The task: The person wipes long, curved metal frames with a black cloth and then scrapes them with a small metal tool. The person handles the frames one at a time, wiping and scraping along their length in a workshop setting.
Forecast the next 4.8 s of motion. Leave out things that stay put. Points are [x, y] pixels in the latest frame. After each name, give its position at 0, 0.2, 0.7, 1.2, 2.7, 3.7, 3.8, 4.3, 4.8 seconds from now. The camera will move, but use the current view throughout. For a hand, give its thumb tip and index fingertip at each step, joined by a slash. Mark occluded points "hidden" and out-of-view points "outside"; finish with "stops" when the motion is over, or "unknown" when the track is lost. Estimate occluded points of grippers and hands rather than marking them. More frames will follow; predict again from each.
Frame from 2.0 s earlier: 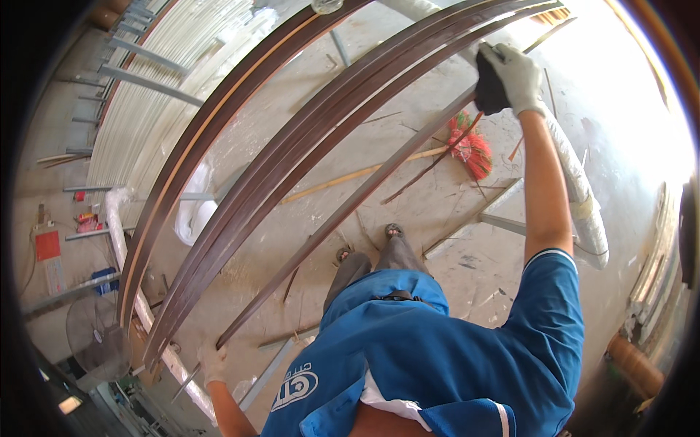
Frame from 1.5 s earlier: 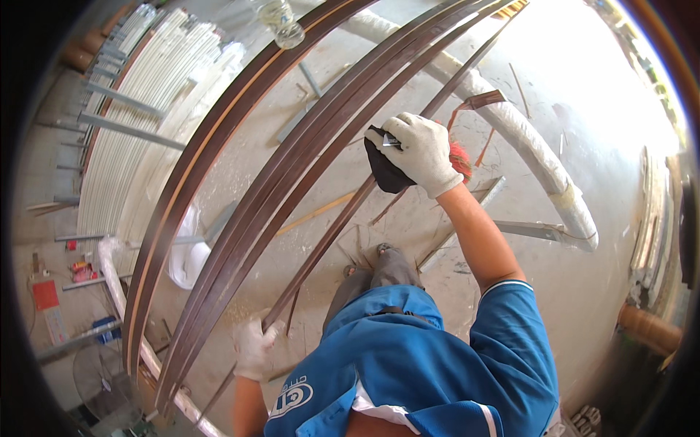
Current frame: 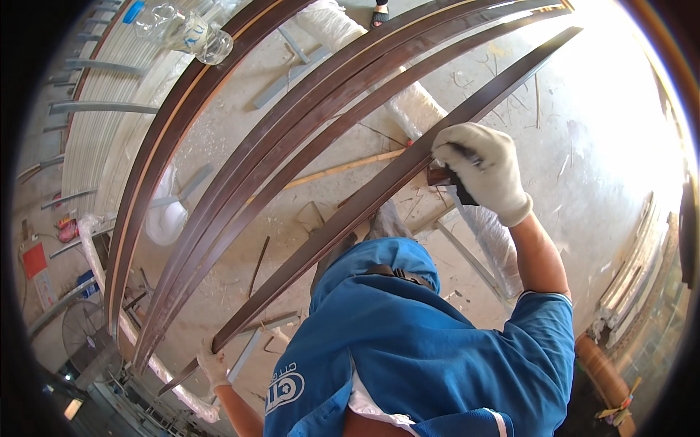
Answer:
black cloth: [464, 188] [508, 152] [467, 176] [464, 165] [451, 173] [447, 190] [450, 193] [453, 204] [461, 212]
small metal scraper blade: [465, 153] [463, 150] [459, 142] hidden [455, 201] [452, 197] [447, 197] [442, 188] hidden
left hand: [220, 350]/[214, 338] [219, 348]/[215, 338] [212, 345]/[210, 337] [251, 312]/[239, 306] [256, 319]/[242, 301] [259, 317]/[242, 300] [255, 319]/[242, 301] [251, 322]/[243, 301] [254, 316]/[246, 305]
right hand: [439, 151]/[441, 145] [513, 105]/[509, 108] [437, 147]/[430, 131] [454, 113]/[451, 100] [449, 186]/[439, 162] [453, 181]/[442, 156] [453, 177]/[442, 157] [438, 181]/[436, 164] [452, 177]/[458, 169]

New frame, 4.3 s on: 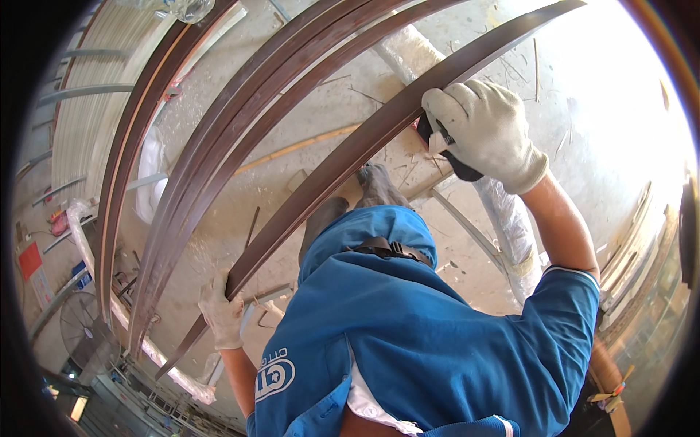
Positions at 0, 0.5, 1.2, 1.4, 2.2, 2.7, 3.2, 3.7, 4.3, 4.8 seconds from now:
long brown metal frame strip: [350, 156] [352, 159] [332, 167] [331, 163] [350, 148] [350, 146] [339, 148] [330, 148] [326, 146] [319, 144]
black cloth: [454, 156] [463, 165] [474, 119] [511, 9] [372, 20] stops
small metal scraper blade: [442, 135] hidden hidden hidden [481, 64] [463, 72] [496, 66] [455, 70] [495, 51] hidden
left hand: [236, 294]/[228, 271] [239, 288]/[230, 275] [241, 286]/[230, 286] [240, 279]/[229, 278] [240, 282]/[228, 277] [238, 282]/[225, 278] [235, 281]/[223, 278] [236, 279]/[223, 278] [233, 278]/[221, 278] [230, 276]/[221, 277]
right hand: [436, 128]/[434, 109] [453, 125]/[458, 117] [508, 48]/[480, 56] unknown

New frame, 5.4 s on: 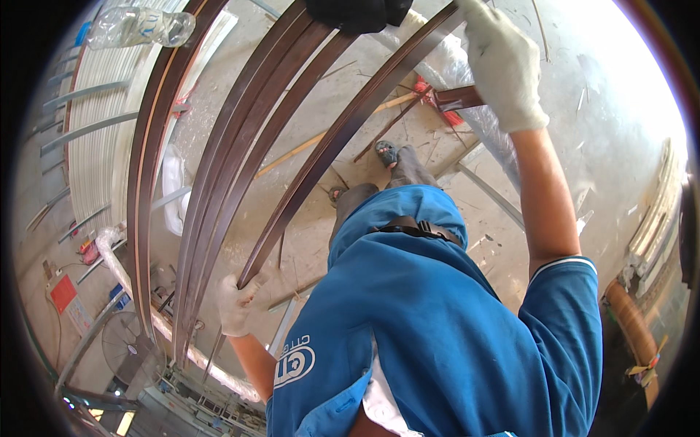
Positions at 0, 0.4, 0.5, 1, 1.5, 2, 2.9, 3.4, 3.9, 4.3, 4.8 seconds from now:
long brown metal frame strip: [334, 142] [335, 143] [331, 156] [341, 138] [339, 134] [338, 134] [336, 137] [341, 144] [337, 141] [336, 146] [335, 147]
small metal scraper blade: hidden hidden hidden [459, 22] [453, 28] [438, 41] [444, 39] [488, 61] [432, 75] [463, 70] [426, 76]
left hand: [267, 275]/[252, 289] [271, 274]/[257, 286] [274, 274]/[260, 282] [274, 276]/[261, 275] [272, 277]/[259, 276] [270, 277]/[257, 276] [271, 277]/[259, 277] stops
right hand: [471, 29]/outside [328, 210]/[294, 195] [379, 139]/[356, 118] [475, 32]/[464, 27] [465, 39]/[455, 27] [460, 48]/[449, 37] [456, 46]/[449, 36] [454, 56]/[446, 22] [437, 70]/[429, 50] [463, 62]/[456, 45] [439, 58]/[428, 37]

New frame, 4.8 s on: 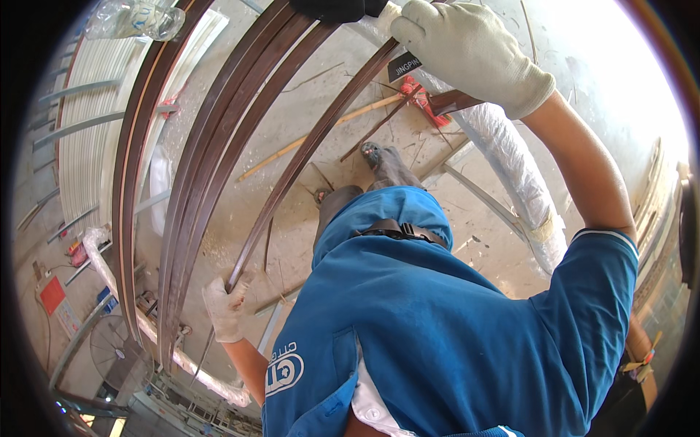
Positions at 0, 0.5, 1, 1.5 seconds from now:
small metal scraper blade: [404, 66] [453, 57] [478, 40] hidden
right hand: [417, 47]/[406, 27] [428, 61]/[410, 39] [451, 32]/[444, 30] [461, 13]/[452, 8]

